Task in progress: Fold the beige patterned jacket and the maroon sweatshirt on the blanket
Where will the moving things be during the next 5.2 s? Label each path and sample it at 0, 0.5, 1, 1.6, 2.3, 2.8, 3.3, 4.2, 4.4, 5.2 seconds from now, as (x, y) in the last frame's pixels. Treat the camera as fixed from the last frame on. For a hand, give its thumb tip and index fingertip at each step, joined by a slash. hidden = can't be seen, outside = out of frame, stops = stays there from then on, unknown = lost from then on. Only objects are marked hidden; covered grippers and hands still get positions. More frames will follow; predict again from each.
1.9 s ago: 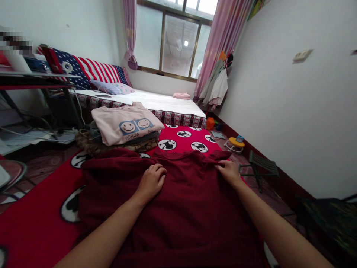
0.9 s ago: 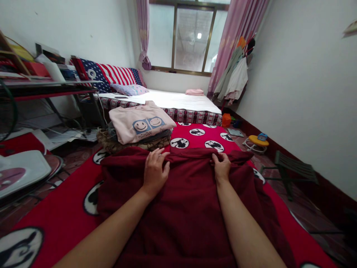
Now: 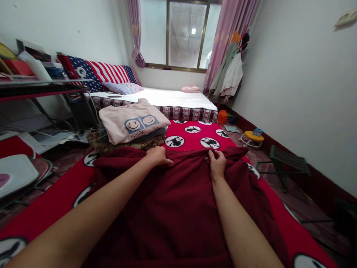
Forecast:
maroon sweatshirt: (178, 201) (179, 202) (181, 188) (181, 191) (179, 191) (181, 191) (182, 192) (188, 203) stops
left hand: (172, 162)/(164, 161) (167, 152)/(168, 150) (167, 131)/(168, 129) (178, 168)/(177, 157) (124, 251)/(145, 227) (106, 237)/(118, 241) (107, 240)/(111, 247) (188, 194)/(191, 184) (192, 184)/(192, 171) (192, 184)/(192, 171)
right hand: (209, 150)/(212, 152) (208, 150)/(211, 151) (205, 138)/(207, 135) (192, 153)/(194, 145) (247, 248)/(233, 232) (281, 258)/(261, 250) (295, 266)/(270, 254) (261, 181)/(256, 177) unknown

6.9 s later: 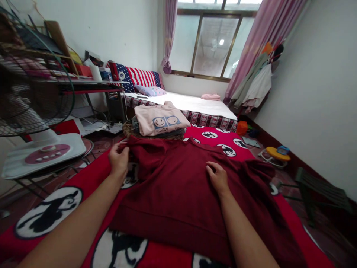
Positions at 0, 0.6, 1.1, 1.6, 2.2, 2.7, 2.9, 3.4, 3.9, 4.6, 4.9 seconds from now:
maroon sweatshirt: (196, 192) (202, 197) (199, 198) (210, 193) (216, 195) (217, 191) (213, 189) (215, 188) (211, 181) (215, 195) (218, 197)
left hand: (129, 148)/(127, 143) (186, 173)/(192, 163) (132, 202)/(129, 197) (177, 210)/(172, 207) (202, 193)/(202, 193) (204, 195)/(206, 195) (203, 189)/(205, 188) (204, 188)/(205, 181) (203, 187)/(201, 173) (188, 178)/(193, 164) (192, 180)/(193, 167)
right hand: (207, 166)/(206, 164) (212, 164)/(212, 161) (194, 163)/(192, 148) (228, 139)/(224, 135) (241, 161)/(243, 158) (199, 150)/(199, 146) (195, 151)/(196, 149) (198, 144)/(196, 142) (184, 137)/(184, 138) (208, 158)/(210, 157) (220, 156)/(221, 155)

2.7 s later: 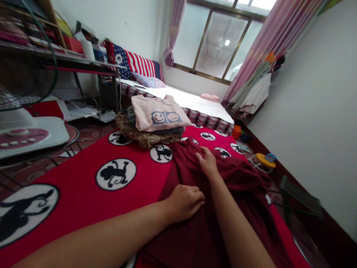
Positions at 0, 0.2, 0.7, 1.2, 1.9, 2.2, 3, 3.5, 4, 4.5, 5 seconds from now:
maroon sweatshirt: (215, 199) (211, 196) (212, 195) (209, 188) (211, 202) (212, 203) (212, 203) (213, 205) (213, 200) (214, 206) hidden
left hand: (202, 203)/(203, 203) (202, 197)/(204, 196) (202, 196)/(204, 188) (201, 195)/(200, 178) (184, 182)/(191, 168) (189, 184)/(191, 170) (191, 185)/(194, 174) (194, 187)/(194, 173) (193, 190)/(193, 172) (199, 195)/(198, 175) (199, 195)/(198, 175)
right hand: (198, 153)/(199, 148) (194, 153)/(195, 151) (198, 146)/(195, 144) (183, 137)/(182, 138) (207, 161)/(208, 160) (218, 161)/(219, 159) (204, 220)/(195, 222) (222, 187)/(216, 185) (204, 231)/(184, 225) (254, 173)/(260, 169) unknown

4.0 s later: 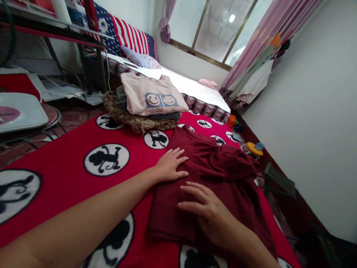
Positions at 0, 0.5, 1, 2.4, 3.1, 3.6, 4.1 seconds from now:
maroon sweatshirt: (208, 185) (207, 189) hidden (201, 187) (198, 182) (200, 184) (202, 187)
left hand: (188, 175)/(188, 159) (194, 180)/(194, 161) (194, 180)/(194, 161) (173, 145)/(177, 139) (191, 176)/(195, 171) (191, 167)/(192, 165) (162, 140)/(156, 129)
right hand: (198, 212)/(179, 207) (248, 159)/(253, 157) unknown

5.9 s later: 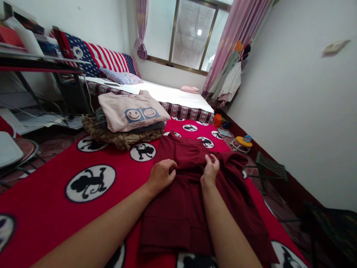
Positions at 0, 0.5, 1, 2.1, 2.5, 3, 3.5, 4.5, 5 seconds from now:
left hand: (174, 170)/(177, 169) (181, 171)/(179, 173) (182, 172)/(181, 171) (176, 168)/(180, 166) (173, 167)/(178, 165) (165, 163)/(169, 152) (171, 167)/(171, 157) (168, 166)/(170, 151) (177, 171)/(182, 164)
right hand: (207, 155)/(211, 154) (186, 159)/(183, 155) (191, 160)/(191, 154) (181, 146)/(181, 140) (178, 142)/(178, 140) (182, 140)/(181, 140) (177, 143)/(178, 141) (176, 143)/(177, 137) (228, 154)/(234, 148)

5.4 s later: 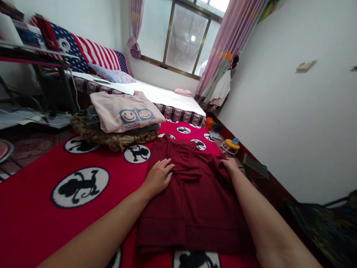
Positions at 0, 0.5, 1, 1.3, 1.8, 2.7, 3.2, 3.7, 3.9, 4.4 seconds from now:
maroon sweatshirt: (192, 192) (191, 190) (185, 192) (184, 192) (185, 194) (185, 193) (173, 189) (171, 185) (170, 184) (171, 182)
left hand: (171, 173)/(176, 166) (180, 184)/(187, 182) (178, 189)/(186, 176) (159, 177)/(172, 166) (139, 168)/(150, 163) (169, 136)/(162, 136) (152, 148)/(155, 143) (162, 155)/(160, 144) (162, 156)/(160, 146) (157, 150)/(155, 148)

